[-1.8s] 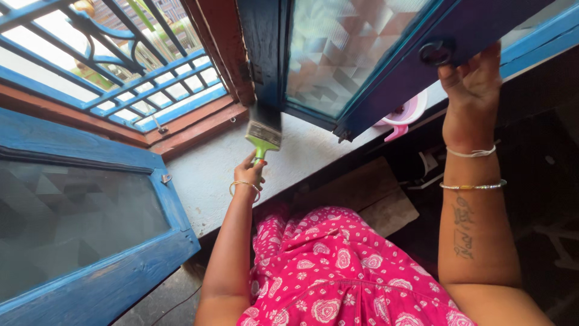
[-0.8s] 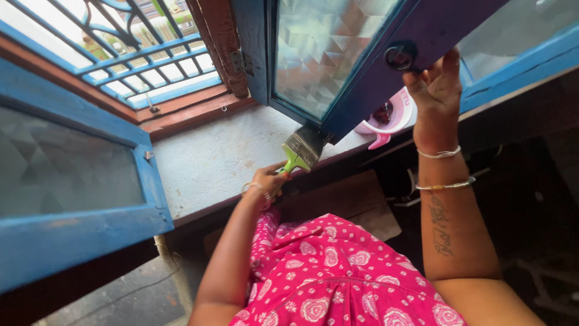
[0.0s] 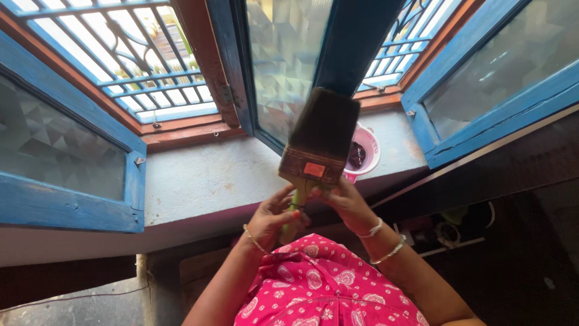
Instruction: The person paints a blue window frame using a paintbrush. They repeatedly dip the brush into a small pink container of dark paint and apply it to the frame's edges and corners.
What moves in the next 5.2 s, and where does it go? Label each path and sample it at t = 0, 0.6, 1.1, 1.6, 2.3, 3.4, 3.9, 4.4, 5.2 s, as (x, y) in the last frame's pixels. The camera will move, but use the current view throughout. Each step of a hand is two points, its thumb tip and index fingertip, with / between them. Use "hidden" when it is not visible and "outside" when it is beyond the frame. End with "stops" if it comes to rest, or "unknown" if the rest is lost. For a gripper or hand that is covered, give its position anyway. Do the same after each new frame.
green-handled paintbrush: (312, 167) (385, 189) (456, 116) outside hidden hidden (341, 55) outside (167, 97)
blue glass-paned window shutter: (294, 63) (294, 63) (318, 34) (323, 2) outside (239, 5) (170, 10) (151, 33) (163, 39)
left hand: (295, 214)/(297, 185) (323, 131)/(323, 113) (365, 100)/(370, 80) (368, 89)/(373, 77) (345, 101)/(340, 97) (300, 155)/(241, 127) (219, 160)/(172, 144) (158, 153)/(108, 137) (127, 137)/(86, 116)
right hand: (318, 193)/(309, 173) (397, 185)/(395, 181) (489, 123)/(482, 109) outside unknown

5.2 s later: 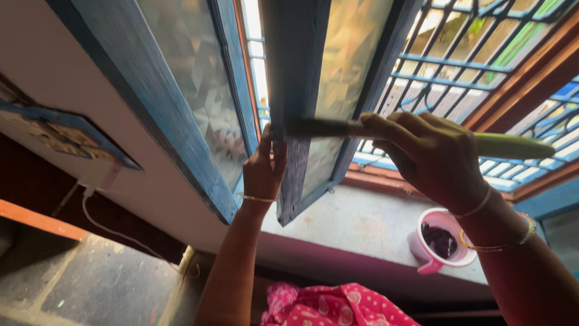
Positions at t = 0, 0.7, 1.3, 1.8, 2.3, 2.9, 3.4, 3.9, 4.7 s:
green-handled paintbrush: (366, 129) (333, 215) (344, 184) (302, 241) (302, 257) (319, 240) (354, 216) (351, 217) (361, 205)
blue glass-paned window shutter: (333, 91) (335, 125) (301, 196) (315, 158) (316, 155) (324, 146) (325, 140) stops
left hand: (284, 146)/(269, 122) (293, 167)/(282, 144) (246, 179)/(265, 167) (252, 195)/(270, 189) (291, 206)/(277, 199) (293, 207)/(276, 203) (295, 208)/(278, 204) (297, 215)/(281, 208) (299, 215)/(277, 209)
right hand: (368, 141)/(362, 121) (340, 216)/(345, 201) (354, 190)/(370, 167) (303, 243)/(308, 230) (304, 254)/(310, 248) (321, 244)/(325, 230) (353, 217)/(361, 210) (357, 215)/(359, 213) (367, 204)/(367, 205)

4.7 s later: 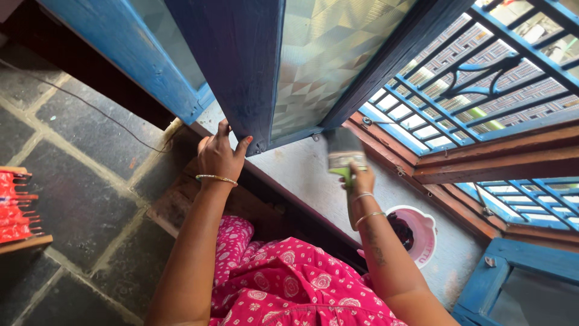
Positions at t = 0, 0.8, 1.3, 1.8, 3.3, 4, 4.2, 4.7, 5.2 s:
green-handled paintbrush: (346, 159) (342, 156) (382, 136) (329, 172) (317, 119) (325, 166) (293, 176) (304, 156) (305, 134)
blue glass-paned window shutter: (312, 63) (304, 62) (303, 63) (296, 77) (253, 92) (288, 76) (294, 77) (292, 66) (287, 37)
left hand: (252, 138)/(229, 119) (248, 139)/(221, 125) (245, 139)/(217, 125) (242, 142)/(214, 127) (237, 137)/(214, 119) (236, 140)/(214, 122) (238, 138)/(217, 120) stops
right hand: (352, 162)/(353, 162) (345, 155)/(346, 156) (396, 139)/(388, 135) (342, 171)/(338, 172) (340, 128)/(338, 106) (334, 168)/(335, 167) (303, 174)/(306, 174) (310, 157)/(320, 136) (316, 147)/(320, 125)

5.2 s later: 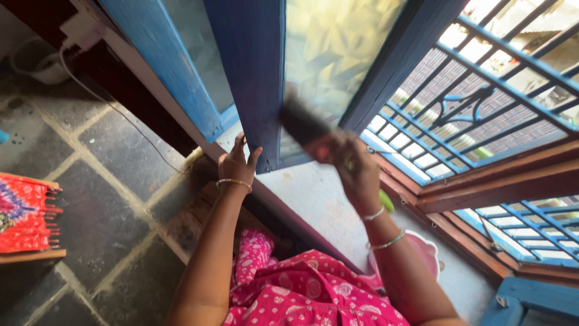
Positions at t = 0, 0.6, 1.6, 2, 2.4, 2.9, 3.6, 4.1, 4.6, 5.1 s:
green-handled paintbrush: (326, 145) (417, 82) outside outside outside outside (486, 104) (355, 191) (439, 176) (380, 195)
blue glass-paned window shutter: (312, 68) outside outside outside outside outside (400, 41) (387, 75) (374, 78) (374, 78)
left hand: (259, 149)/(243, 132) (263, 86)/(239, 49) (313, 32)/(287, 2) (313, 32)/(292, 8) (314, 38)/(294, 14) (321, 48)/(300, 19) (314, 66)/(296, 28) (306, 72)/(289, 37) (294, 242)/(307, 241) outside/(332, 324)
right hand: (335, 157)/(340, 138) (429, 96)/(449, 65) outside outside outside outside (469, 121)/(542, 108) (356, 197)/(373, 183) (449, 184)/(455, 167) (389, 195)/(396, 184)

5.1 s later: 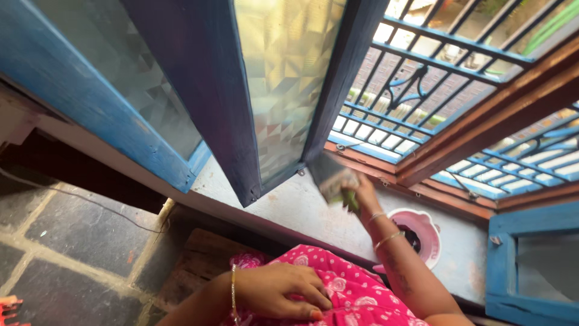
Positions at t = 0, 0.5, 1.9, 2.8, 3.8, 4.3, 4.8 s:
green-handled paintbrush: (337, 185) (373, 135) (350, 113) outside outside (363, 23) (344, 51)
blue glass-paned window shutter: (276, 81) (276, 81) (272, 59) (258, 4) (262, 3) (263, 12) (259, 29)
left hand: (317, 322)/(326, 314) outside (206, 69)/(116, 39) (206, 52)/(168, 41) (204, 53)/(166, 42) (209, 51)/(171, 41) (207, 48)/(170, 40)
right hand: (343, 182)/(347, 171) (385, 134)/(384, 115) (365, 116)/(366, 104) outside outside (372, 31)/outside (349, 62)/(381, 13)

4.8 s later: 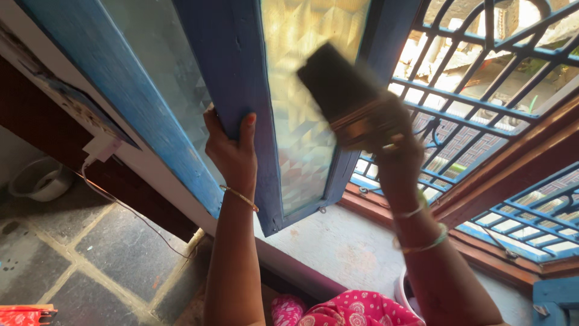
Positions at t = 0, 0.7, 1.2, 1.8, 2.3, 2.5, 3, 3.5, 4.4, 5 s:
green-handled paintbrush: (362, 120) (382, 141) (384, 163) (370, 183) (369, 189) (370, 188) (360, 205) (368, 211) (381, 215) (371, 219)
blue glass-paned window shutter: (294, 104) (305, 114) (319, 125) (332, 136) (332, 136) (332, 136) (332, 136) (336, 144) (336, 155) (334, 161)
left hand: (252, 113)/(224, 105) (254, 119)/(226, 106) (266, 137)/(242, 120) outside outside outside (273, 183)/(266, 184) (291, 180)/(268, 156) (288, 179)/(267, 160) (289, 175)/(267, 159)
right hand: (366, 127)/(392, 93) (388, 148)/(408, 121) (394, 168)/(404, 143) (377, 187)/(393, 161) (376, 194)/(394, 167) (377, 191)/(393, 167) (365, 212)/(379, 187) (374, 218)/(388, 194) (384, 219)/(396, 200) (371, 220)/(384, 203)

